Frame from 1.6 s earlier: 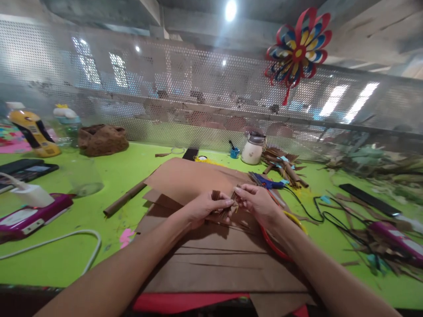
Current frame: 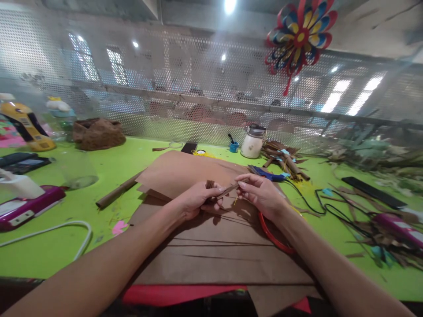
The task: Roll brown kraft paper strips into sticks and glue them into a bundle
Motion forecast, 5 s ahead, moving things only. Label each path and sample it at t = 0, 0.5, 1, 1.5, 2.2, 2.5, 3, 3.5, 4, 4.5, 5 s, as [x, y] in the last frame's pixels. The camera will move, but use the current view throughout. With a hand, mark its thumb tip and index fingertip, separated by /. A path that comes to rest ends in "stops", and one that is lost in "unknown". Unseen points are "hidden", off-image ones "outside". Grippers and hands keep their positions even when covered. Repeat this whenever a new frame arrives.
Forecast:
left hand: [225, 188]/[224, 198] [226, 190]/[222, 197] [228, 190]/[224, 197] [225, 189]/[223, 199] [225, 189]/[223, 194] [230, 193]/[227, 201] [226, 189]/[221, 194] [223, 186]/[218, 191] [220, 183]/[217, 189] [217, 181]/[214, 186] [225, 185]/[223, 189]
right hand: [242, 186]/[238, 181] [243, 183]/[240, 182] [239, 184]/[238, 178] [237, 185]/[237, 180] [236, 188]/[237, 182] [234, 192]/[234, 184] [231, 196]/[231, 184] [231, 197]/[229, 192] [229, 197]/[232, 200] [228, 199]/[232, 203] [236, 186]/[233, 192]

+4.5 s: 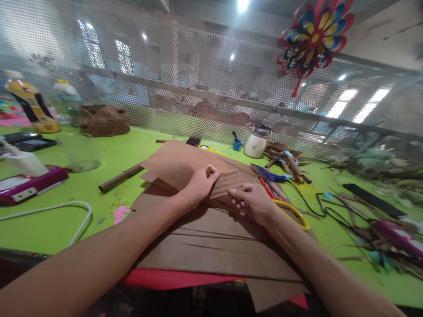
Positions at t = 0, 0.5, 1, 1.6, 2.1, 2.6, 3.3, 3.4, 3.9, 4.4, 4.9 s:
pleated brown paper piece: [226, 186] [230, 188] [235, 187] [235, 188] [234, 186] [234, 188] [234, 182] [233, 181] [237, 181] [237, 181] [234, 179]
narrow folded brown paper strip: [209, 172] [215, 175] [218, 178] [214, 176] [213, 175] [214, 178] [212, 177] stops
left hand: [221, 174]/[217, 179] [229, 178]/[226, 182] [235, 196]/[231, 185] [230, 182]/[224, 186] [228, 182]/[227, 183] [230, 186]/[230, 188] [228, 182]/[232, 184] [227, 181]/[232, 184] [227, 181]/[228, 184] [227, 181]/[230, 184] [226, 179]/[230, 181]
right hand: [231, 191]/[234, 197] [240, 180]/[236, 185] [246, 174]/[242, 180] [245, 175]/[242, 181] [246, 176]/[242, 178] [243, 177]/[240, 181] [243, 177]/[237, 178] [244, 177]/[238, 177] [268, 164]/[245, 172] [262, 166]/[241, 174] [246, 175]/[243, 177]

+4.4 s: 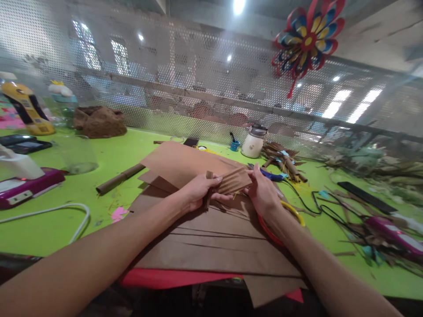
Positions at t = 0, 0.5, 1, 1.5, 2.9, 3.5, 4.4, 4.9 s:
left hand: [225, 181]/[228, 184] [223, 179]/[227, 180] [220, 176]/[225, 175] [222, 174]/[226, 186] [227, 181]/[221, 183] [228, 185]/[222, 184] [230, 187]/[223, 185] [227, 175]/[228, 187]
right hand: [258, 165]/[239, 174] [243, 175]/[240, 177] [239, 179]/[238, 179] [243, 179]/[237, 177] [235, 187]/[228, 183] [248, 182]/[241, 167] [243, 173]/[243, 171] [238, 183]/[234, 182]

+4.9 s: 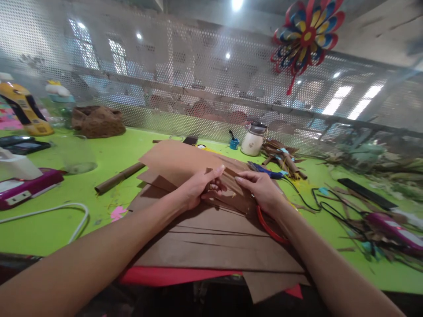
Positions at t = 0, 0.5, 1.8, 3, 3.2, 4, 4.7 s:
pleated brown paper piece: [232, 182] [229, 179] [219, 162] [213, 142] [214, 143] [213, 143] [222, 150]
red and yellow handled scissors: [260, 210] [260, 210] [259, 201] [221, 181] [222, 181] [226, 182] [232, 180]
narrow folded brown paper strip: [209, 173] [213, 178] [198, 168] [187, 157] [188, 158] [186, 158] [196, 164]
left hand: [225, 173]/[226, 185] [233, 192]/[234, 191] [217, 166]/[217, 168] [207, 147]/[210, 164] [207, 148]/[212, 162] [207, 148]/[211, 158] [217, 157]/[219, 169]
right hand: [236, 181]/[233, 180] [241, 177]/[238, 168] [273, 216]/[264, 200] [217, 189]/[220, 182] [218, 191]/[221, 183] [222, 191]/[222, 187] [226, 188]/[224, 185]

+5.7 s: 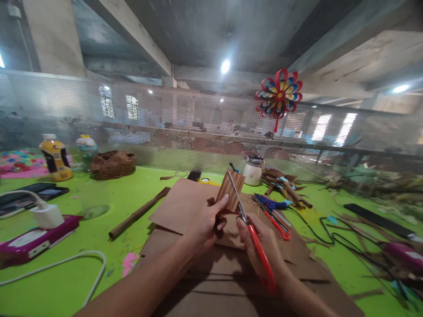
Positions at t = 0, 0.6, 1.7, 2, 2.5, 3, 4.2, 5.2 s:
pleated brown paper piece: [230, 189] [234, 193] [231, 197] [227, 194] [225, 197] [220, 203] [237, 215] [231, 219]
red and yellow handled scissors: [243, 216] [246, 212] [250, 215] [253, 210] [260, 214] [272, 218] stops
left hand: [228, 197]/[231, 208] [232, 203]/[233, 215] [232, 205]/[235, 214] [231, 202]/[233, 211] [229, 208]/[229, 210] [224, 210]/[227, 213] [230, 211]/[229, 213] [230, 211]/[239, 212]
right hand: [238, 224]/[235, 224] [240, 220]/[236, 220] [239, 221]/[236, 219] [243, 216]/[240, 215] [263, 217]/[262, 210] [254, 225]/[256, 224] [243, 201]/[245, 207] [237, 217]/[233, 222]

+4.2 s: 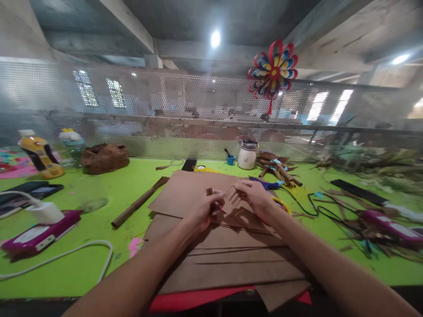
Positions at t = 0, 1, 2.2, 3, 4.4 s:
narrow folded brown paper strip: [210, 192] [213, 189] [211, 190] [218, 196] [214, 195]
left hand: [224, 195]/[223, 197] [224, 195]/[232, 196] [223, 191]/[229, 196] [228, 198]/[225, 207] [224, 199]/[222, 205]
right hand: [236, 185]/[238, 191] [230, 200]/[227, 205] [233, 193]/[230, 200] [228, 204]/[231, 215] [228, 207]/[226, 216]

